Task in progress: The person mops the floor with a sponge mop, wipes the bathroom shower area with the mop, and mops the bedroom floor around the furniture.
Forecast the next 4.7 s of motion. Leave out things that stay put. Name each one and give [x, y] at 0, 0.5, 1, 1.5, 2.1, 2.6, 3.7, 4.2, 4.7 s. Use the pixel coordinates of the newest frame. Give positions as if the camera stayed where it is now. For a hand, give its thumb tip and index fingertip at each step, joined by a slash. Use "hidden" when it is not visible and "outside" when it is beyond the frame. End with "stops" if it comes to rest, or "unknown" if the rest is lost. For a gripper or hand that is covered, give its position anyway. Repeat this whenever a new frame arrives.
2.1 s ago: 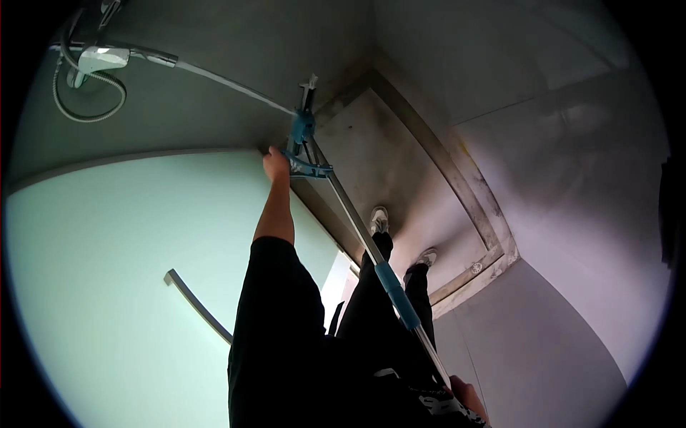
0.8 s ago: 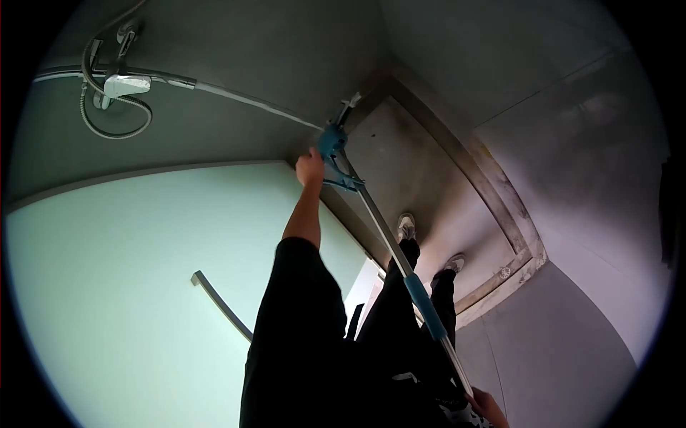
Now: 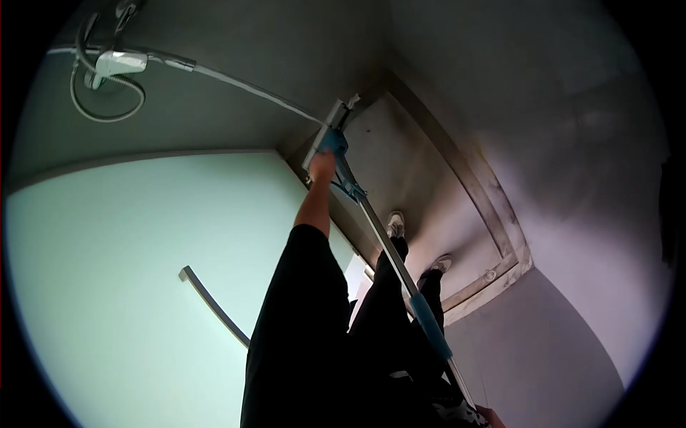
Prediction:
blue and silver sponge mop: [386, 244] [382, 221] [389, 219] [390, 242] [377, 231] [373, 228] [398, 224] [394, 232] [404, 237]
left hand: [325, 146]/[323, 159] [323, 171]/[327, 182] [328, 191]/[337, 198] [312, 168]/[327, 176] [317, 159]/[329, 164] [320, 162]/[332, 166] [297, 147]/[313, 154] [314, 143]/[314, 156] [333, 157]/[327, 161]
right hand: [468, 404]/[466, 399] [444, 347]/[450, 356] [456, 382]/[470, 366] [488, 422]/[500, 406] [452, 403]/[466, 408] [443, 404]/[455, 410] [480, 372]/[467, 384] [450, 345]/[445, 356] [448, 343]/[442, 350]

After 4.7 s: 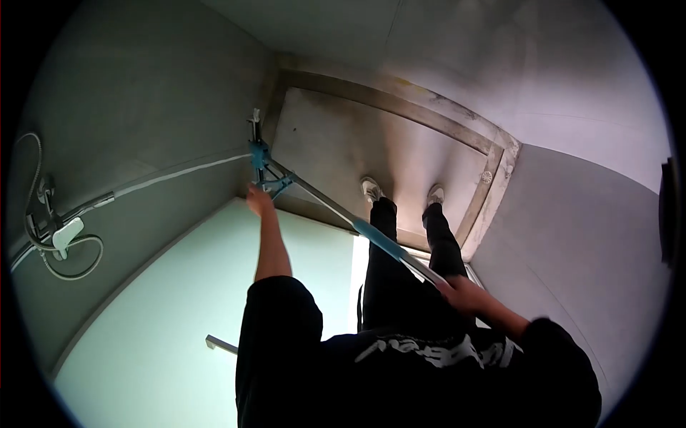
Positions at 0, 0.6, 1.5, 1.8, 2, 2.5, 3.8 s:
blue and silver sponge mop: [341, 212] [346, 216] [339, 215] [347, 220] [325, 211] [366, 234] [332, 215]
chrome faucet lever: [68, 233] [68, 233] [68, 233] [68, 233] [68, 233] [68, 233] [77, 245]
left hand: [252, 185]/[254, 190] [250, 181]/[257, 189] [245, 186]/[253, 193] [251, 169]/[260, 179] [265, 179]/[274, 188] [258, 170]/[266, 180] [108, 217]/[74, 242]
right hand: [439, 284]/[444, 291] [463, 289]/[470, 304] [454, 309]/[462, 317] [469, 297]/[477, 314] [420, 273]/[431, 289] [490, 312]/[496, 328] [417, 267]/[435, 277]

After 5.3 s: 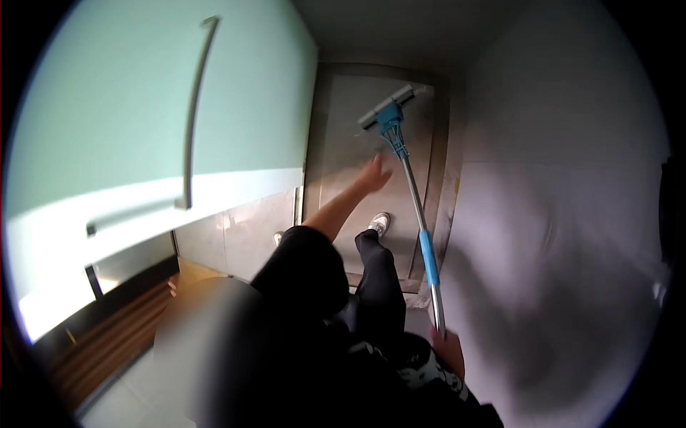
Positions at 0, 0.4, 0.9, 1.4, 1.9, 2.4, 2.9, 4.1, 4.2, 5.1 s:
blue and silver sponge mop: [420, 217] [372, 258] [256, 301] [181, 281] [135, 277] [126, 278] [146, 308] [199, 381] [205, 383] [227, 403]
left hand: [388, 172]/[381, 158] [247, 298]/[250, 298] [249, 312]/[259, 312] [204, 326]/[208, 325] [226, 340]/[229, 337] [173, 296]/[179, 294] [157, 319]/[157, 317] [172, 369]/[173, 367] [180, 373]/[181, 373] [211, 395]/[211, 396]
right hand: [434, 328]/[436, 342] [424, 327]/[436, 326] [284, 332]/[298, 331] [202, 315]/[208, 311] [135, 269]/[134, 266] [114, 249]/[113, 246] [130, 286]/[128, 285] [195, 368]/[192, 367] [202, 373]/[199, 372] [227, 394]/[225, 393]

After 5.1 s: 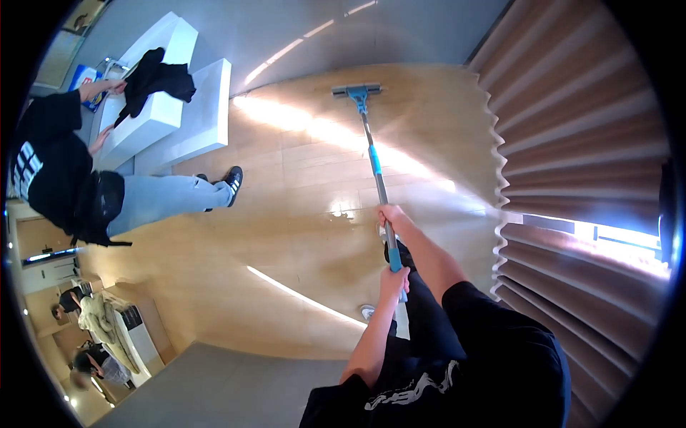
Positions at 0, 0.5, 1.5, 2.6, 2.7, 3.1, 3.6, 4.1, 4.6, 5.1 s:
blue and silver sponge mop: [374, 158] [344, 114] [363, 209] [380, 286] [380, 280] [403, 177] [405, 132] [411, 271] [436, 252] [444, 213]
left hand: [407, 269]/[404, 275] [385, 210]/[381, 215] [395, 345]/[387, 349] [408, 403]/[401, 403] [408, 395]/[401, 394] [431, 279]/[425, 285] [433, 216]/[439, 217] [431, 376]/[443, 371] outside unknown
right hand: [375, 209]/[381, 214] [348, 166]/[354, 169] [370, 276]/[377, 249] [386, 341]/[392, 328] [385, 333]/[388, 329] [403, 206]/[407, 208] [411, 151]/[413, 141] [405, 270]/[406, 255] [438, 251]/[434, 258] [455, 219]/[452, 223]

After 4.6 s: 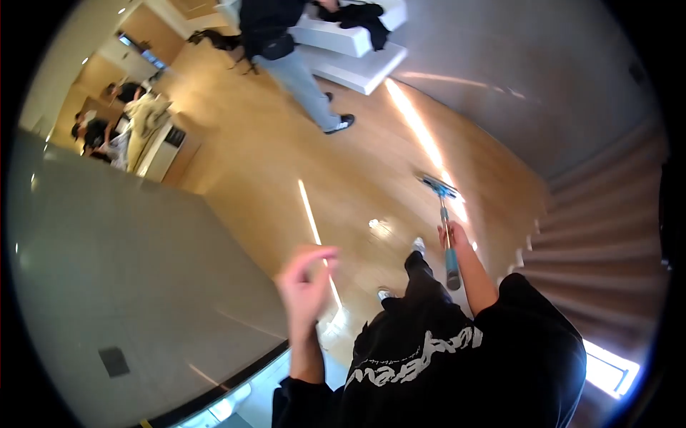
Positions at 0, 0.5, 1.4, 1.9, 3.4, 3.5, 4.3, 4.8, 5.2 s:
blue and silver sponge mop: [446, 223] [466, 200] [497, 132] [458, 168] [419, 142] [410, 167] [385, 250] [458, 178] [460, 173]
left hand: [333, 262]/[330, 252] outside outside [330, 201]/[332, 200] [413, 169]/[406, 156] [398, 199]/[397, 181] [359, 290]/[357, 287] [397, 208]/[397, 211] [331, 241]/[322, 232]
right hand: [447, 223]/[442, 227] [470, 208]/[467, 209] [512, 140]/[507, 138] [424, 203]/[416, 209] [396, 177]/[390, 179] [378, 213]/[370, 217] [322, 313]/[309, 319] [433, 228]/[421, 237] [434, 214]/[424, 224]

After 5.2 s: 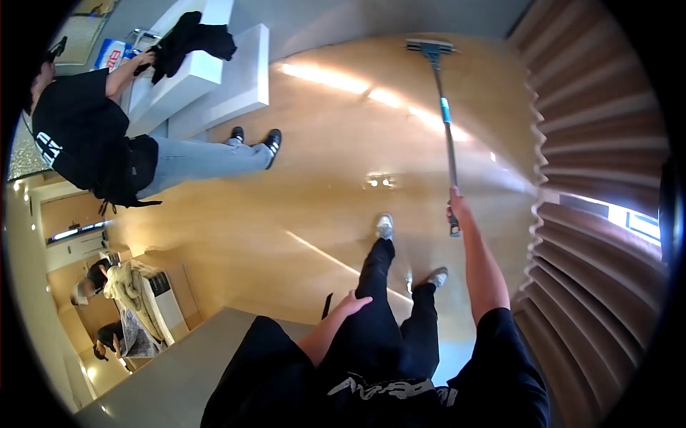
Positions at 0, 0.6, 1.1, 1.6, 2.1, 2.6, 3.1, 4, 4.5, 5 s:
blue and silver sponge mop: [446, 114] [465, 279] [461, 255] [424, 175] [488, 313] [420, 280] [398, 256] [472, 237] [408, 284] [330, 279]
left hand: [371, 300]/[353, 292] [408, 325]/[386, 318] [388, 326]/[371, 320] [381, 328]/[366, 319] [511, 324]/[511, 330] [456, 286]/[449, 284] [439, 246]/[440, 248] [524, 220]/[530, 222] [463, 270]/[471, 273] [372, 272]/[387, 274]
right hand: [454, 188]/[450, 206] [468, 372]/[463, 381] [469, 355]/[475, 358] [442, 240]/[440, 259] [533, 382]/[536, 384] [496, 336]/[505, 335] [478, 297]/[488, 300] [575, 240]/[580, 232] [502, 324]/[510, 319] [407, 312]/[424, 307]

